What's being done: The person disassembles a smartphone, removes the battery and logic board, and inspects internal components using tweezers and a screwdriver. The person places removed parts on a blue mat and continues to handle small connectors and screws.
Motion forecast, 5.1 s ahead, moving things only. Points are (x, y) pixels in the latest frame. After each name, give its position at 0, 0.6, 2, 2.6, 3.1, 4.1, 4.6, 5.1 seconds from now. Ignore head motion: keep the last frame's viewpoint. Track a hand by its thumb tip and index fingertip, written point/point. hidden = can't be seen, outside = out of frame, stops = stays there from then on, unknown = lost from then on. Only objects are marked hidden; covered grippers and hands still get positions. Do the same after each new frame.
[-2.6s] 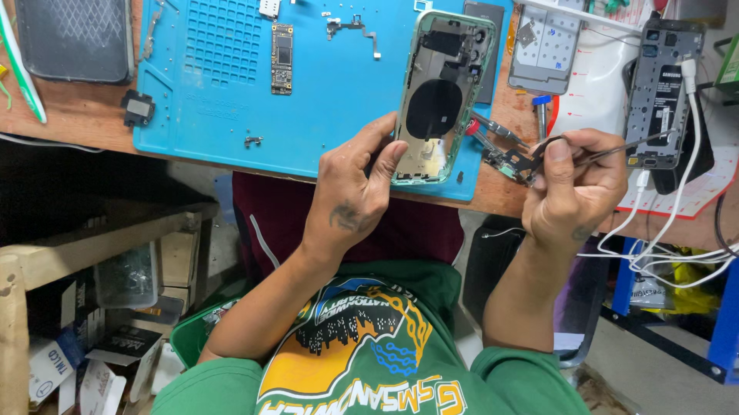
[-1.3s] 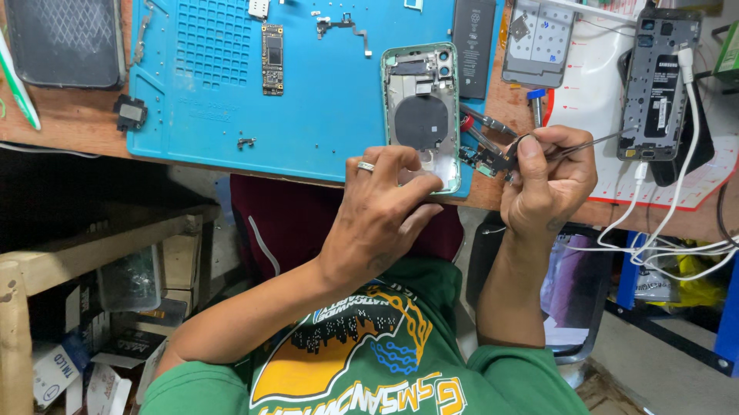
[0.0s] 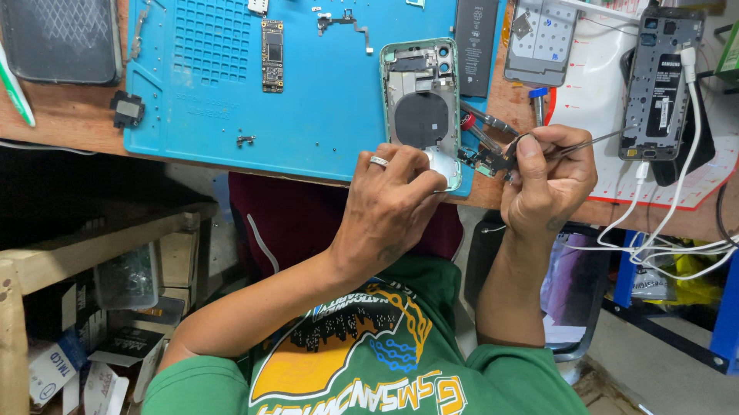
mint green phone housing: (421, 114) (425, 114) (432, 111) (456, 137) (447, 129) (445, 121) (425, 99) (412, 81)
metal tweezers: (575, 146) (581, 151) (533, 180) (562, 182) (494, 205) (484, 197) (511, 187) (501, 180)
black flex cable assembly: (490, 160) (504, 137) stops
left hand: (441, 198)/(438, 188) (392, 162)/(387, 107) (411, 192)/(388, 144) (400, 177)/(423, 150) (410, 164)/(407, 149) (409, 160)/(408, 147) (406, 148)/(404, 132) (401, 125)/(394, 105)
right hand: (526, 140)/(541, 135) (543, 134)/(558, 140) (483, 172)/(508, 165) (547, 181)/(515, 174) (451, 185)/(468, 179) (444, 177)/(458, 176) (470, 168)/(487, 168) (457, 163)/(469, 161)

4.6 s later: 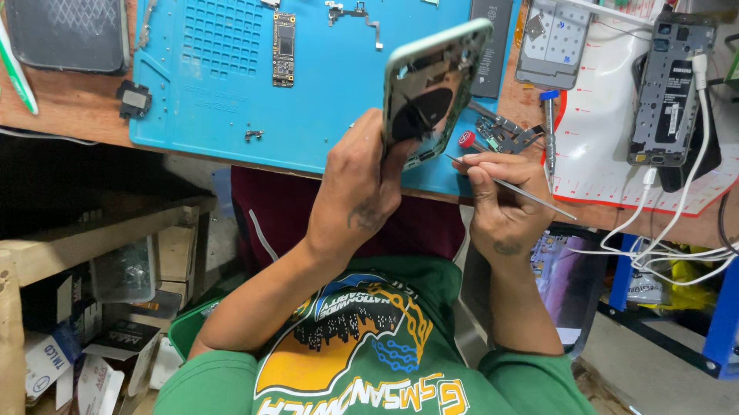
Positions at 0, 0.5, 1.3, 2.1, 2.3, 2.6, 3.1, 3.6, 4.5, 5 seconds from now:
mint green phone housing: (432, 97) (420, 79) (428, 86) (431, 89) (418, 83) (403, 95) (418, 112) (426, 121) stops
metal tweezers: (513, 188) (503, 181) (503, 181) (500, 181) (524, 190) (585, 202) (523, 232) (507, 247) (517, 249) (520, 272)
left hand: (411, 145)/(410, 128) (406, 123)/(400, 102) (412, 130)/(398, 113) (412, 133)/(399, 113) (409, 133)/(395, 119) (416, 144)/(410, 109) (426, 163)/(423, 126) (429, 172)/(428, 139) (429, 172)/(426, 137) (427, 175)/(428, 144)
right hand: (473, 168)/(490, 169) (460, 163)/(472, 162) (460, 164)/(473, 163) (460, 166)/(470, 166) (485, 168)/(499, 168) (567, 186)/(529, 177) (453, 221)/(493, 195) (452, 213)/(471, 206) (450, 213)/(479, 202) (450, 217)/(469, 211)

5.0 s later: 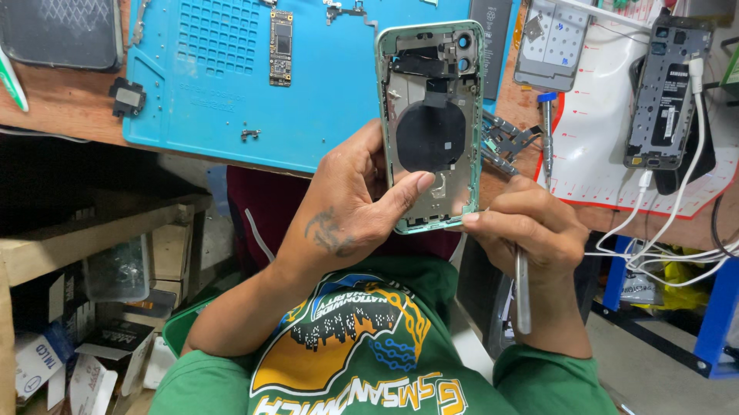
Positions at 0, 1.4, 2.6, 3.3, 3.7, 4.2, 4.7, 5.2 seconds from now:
metal tweezers: (522, 277) (555, 238) (546, 234) (547, 246) (542, 239) (541, 242) (531, 248) (536, 244)
left hand: (428, 179)/(428, 147) (419, 175)/(425, 144) (416, 176)/(407, 163) (415, 175)/(389, 175) (416, 177)/(402, 165) (418, 178)/(406, 164) (418, 178)/(395, 173) (419, 178)/(388, 176)
right hand: (451, 221)/(470, 215) (494, 240)/(504, 226) (480, 236)/(490, 228) (472, 247)/(489, 237) (484, 237)/(495, 230) (477, 240)/(493, 229) (454, 242)/(471, 235) (473, 246)/(490, 233)

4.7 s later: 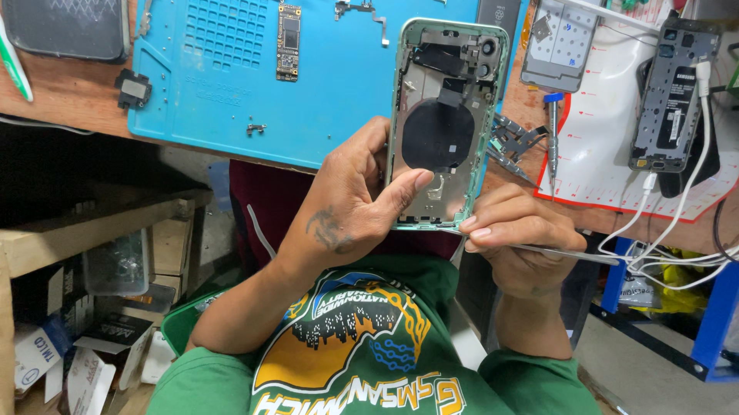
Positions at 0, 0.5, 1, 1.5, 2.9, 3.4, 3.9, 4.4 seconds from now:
mint green phone housing: (443, 126) (443, 124) (451, 125) (454, 129) (384, 141) (373, 142) (375, 148) (370, 154)
metal tweezers: (540, 249) (546, 245) (497, 252) (481, 288) (471, 230) (468, 224) stops
left hand: (427, 175)/(403, 169) (428, 175)/(396, 172) (432, 178)/(411, 165) (437, 181)/(415, 166) (409, 175)/(405, 176) stops
right hand: (462, 240)/(479, 234) (482, 245)/(499, 232) (443, 240)/(473, 231) (447, 244)/(460, 256) (449, 196)/(465, 202) (445, 190)/(461, 198) stops

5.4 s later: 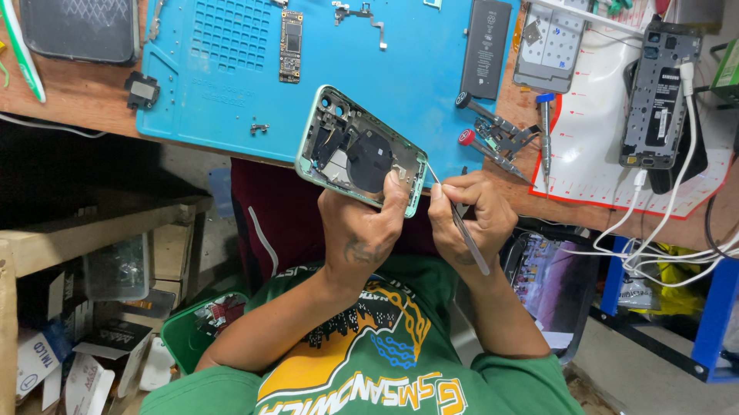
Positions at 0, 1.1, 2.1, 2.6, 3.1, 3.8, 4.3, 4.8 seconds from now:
mint green phone housing: (363, 151) (364, 153) (363, 151) (364, 154) (363, 153) (363, 148) (363, 149) (410, 153)
metal tweezers: (457, 218) (453, 217) (455, 216) (449, 214) (455, 214) (449, 207) (466, 208) (512, 210)
left hand: (396, 172)/(399, 177) (396, 172)/(400, 181) (397, 171)/(401, 179) (398, 175)/(401, 178) (397, 172)/(401, 175) (398, 170)/(405, 174) (398, 170)/(405, 168) (427, 189)/(419, 157)
right hand: (437, 184)/(451, 195) (436, 182)/(449, 194) (435, 182)/(451, 195) (430, 180)/(447, 193) (434, 181)/(450, 193) (428, 180)/(443, 186) (441, 182)/(457, 178) (467, 202)/(483, 190)

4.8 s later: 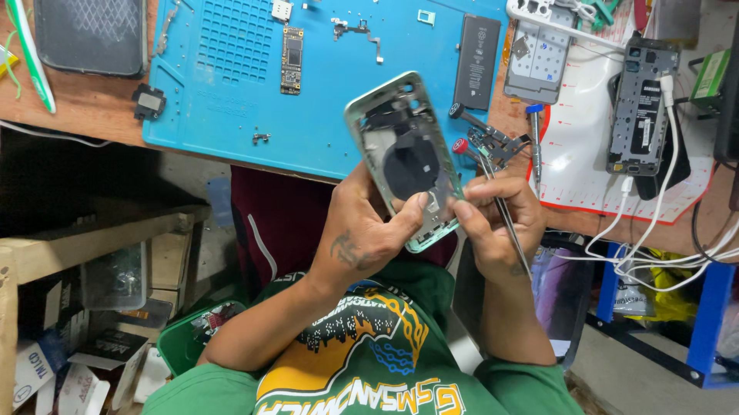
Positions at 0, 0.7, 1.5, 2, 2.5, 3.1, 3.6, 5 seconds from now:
mint green phone housing: (406, 161) (423, 160) (407, 162) (414, 147) (415, 129) (418, 133) (414, 123) (413, 122)
metal tweezers: (506, 214) (492, 225) (533, 207) (527, 195) (533, 208) (470, 202) (474, 127) (458, 113)
left hand: (423, 195)/(415, 165) (422, 196)/(411, 177) (406, 198)/(397, 174) (419, 222)/(376, 138) (403, 203)/(376, 142) (399, 211)/(385, 153) (431, 203)/(434, 182) (430, 204)/(432, 180)
right hand: (462, 207)/(478, 196) (437, 250)/(462, 202) (502, 174)/(517, 165) (496, 166)/(514, 163) (505, 174)/(526, 162) (433, 172)/(445, 148) (443, 113)/(451, 89) (437, 99)/(449, 82)

